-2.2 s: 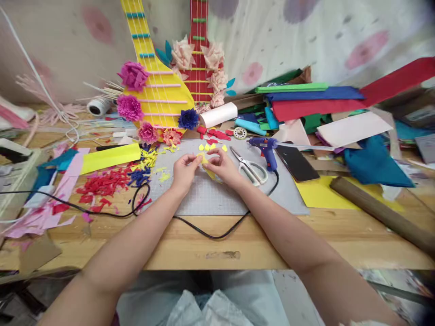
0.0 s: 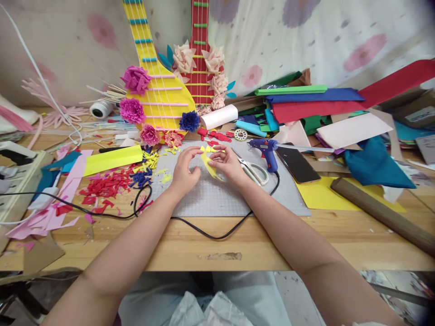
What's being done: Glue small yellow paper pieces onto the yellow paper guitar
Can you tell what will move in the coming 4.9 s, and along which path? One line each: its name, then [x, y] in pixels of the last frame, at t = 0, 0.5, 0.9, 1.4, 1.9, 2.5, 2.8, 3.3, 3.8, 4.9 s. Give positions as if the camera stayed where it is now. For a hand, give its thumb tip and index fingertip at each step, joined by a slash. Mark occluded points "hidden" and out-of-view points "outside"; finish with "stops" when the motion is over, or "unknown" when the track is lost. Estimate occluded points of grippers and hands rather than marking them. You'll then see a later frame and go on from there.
left hand: [198, 167]/[203, 153] [205, 164]/[209, 164] [205, 164]/[206, 162] [206, 161]/[203, 159] [207, 163]/[201, 158] [207, 162]/[201, 156] [208, 163]/[202, 158] [206, 162]/[191, 160] [206, 163]/[190, 161] [207, 163]/[194, 158]
right hand: [208, 163]/[215, 150] [210, 163]/[215, 149] [208, 165]/[214, 150] [207, 165]/[214, 151] [205, 165]/[211, 155] [206, 166]/[210, 155] [207, 163]/[210, 155] [206, 162]/[212, 157] stops

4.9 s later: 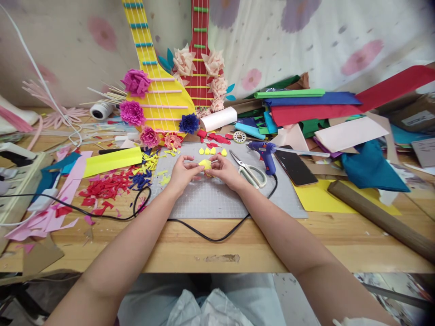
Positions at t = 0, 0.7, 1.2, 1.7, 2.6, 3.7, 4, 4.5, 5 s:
small yellow paper strip: [205, 165] [200, 163] [186, 155] [180, 152] [170, 151] [170, 153] [192, 163] [193, 159] [175, 149]
white-handled scissors: [247, 169] [247, 169] [242, 167] [241, 170] [176, 168] [186, 159] [200, 149] [204, 152] [190, 158]
left hand: [206, 166]/[193, 160] [201, 165]/[185, 161] [187, 159]/[175, 161] [182, 158]/[174, 160] [170, 155]/[167, 154] [173, 154]/[161, 156] [195, 167]/[182, 158] [191, 158]/[189, 159] [174, 151]/[173, 151]
right hand: [204, 171]/[210, 163] [214, 163]/[219, 157] [244, 172]/[250, 167] [246, 177]/[251, 177] [178, 169]/[190, 180] [193, 163]/[200, 173] [194, 167]/[204, 160] [193, 157]/[204, 156] [193, 168]/[202, 174]

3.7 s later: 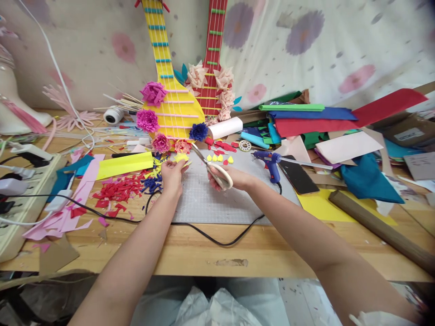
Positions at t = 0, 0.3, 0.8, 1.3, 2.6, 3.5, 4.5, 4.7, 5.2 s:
small yellow paper strip: [181, 158] [203, 169] [204, 165] [186, 155] [187, 160] [187, 160] [200, 168] [204, 169] [235, 163]
white-handled scissors: [211, 168] [221, 159] [222, 160] [214, 167] [212, 169] [209, 167] [218, 157] [218, 159] [253, 157]
left hand: [184, 160]/[173, 161] [206, 173]/[193, 163] [202, 164]/[200, 165] [186, 157]/[185, 157] [185, 160]/[184, 159] [184, 159]/[184, 159] [204, 167]/[198, 169] [207, 169]/[201, 171] [233, 198]/[226, 177]
right hand: [207, 170]/[211, 179] [206, 173]/[214, 167] [204, 163]/[213, 163] [206, 174]/[213, 180] [206, 176]/[216, 178] [202, 174]/[214, 178] [205, 172]/[212, 165] [204, 175]/[211, 167] [234, 164]/[242, 161]

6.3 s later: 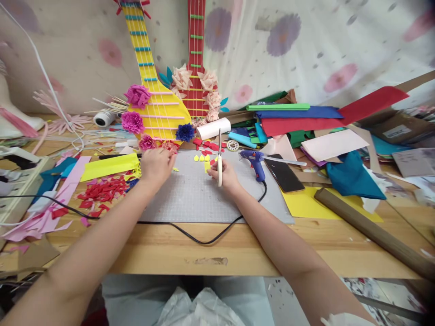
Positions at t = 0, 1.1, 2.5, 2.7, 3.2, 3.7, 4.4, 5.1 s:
small yellow paper strip: [207, 167] [202, 163] [180, 174] [181, 174] stops
white-handled scissors: [220, 161] [215, 160] [214, 177] stops
left hand: [173, 156]/[173, 158] [161, 162]/[155, 154] [179, 171]/[178, 172] [179, 172]/[180, 172] stops
right hand: [207, 170]/[214, 166] [200, 165]/[209, 164] [211, 184]/[220, 179] stops

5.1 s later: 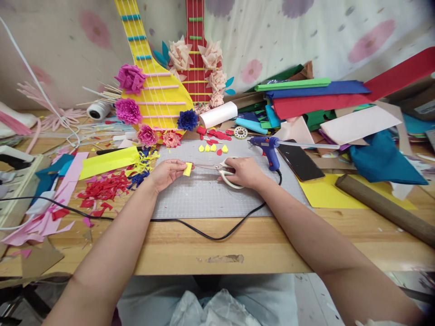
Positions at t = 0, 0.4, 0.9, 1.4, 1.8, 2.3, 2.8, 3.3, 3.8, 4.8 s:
left hand: [187, 167]/[184, 167] [189, 166]/[186, 166] [190, 165]/[187, 166] [191, 164]/[187, 167] [193, 165]/[188, 168] [196, 167]/[191, 166] stops
right hand: [218, 179]/[227, 170] [219, 175]/[228, 169] [220, 173]/[226, 167] [221, 172]/[227, 167] [222, 170]/[229, 167] [220, 183]/[228, 175] [215, 182]/[225, 177] stops

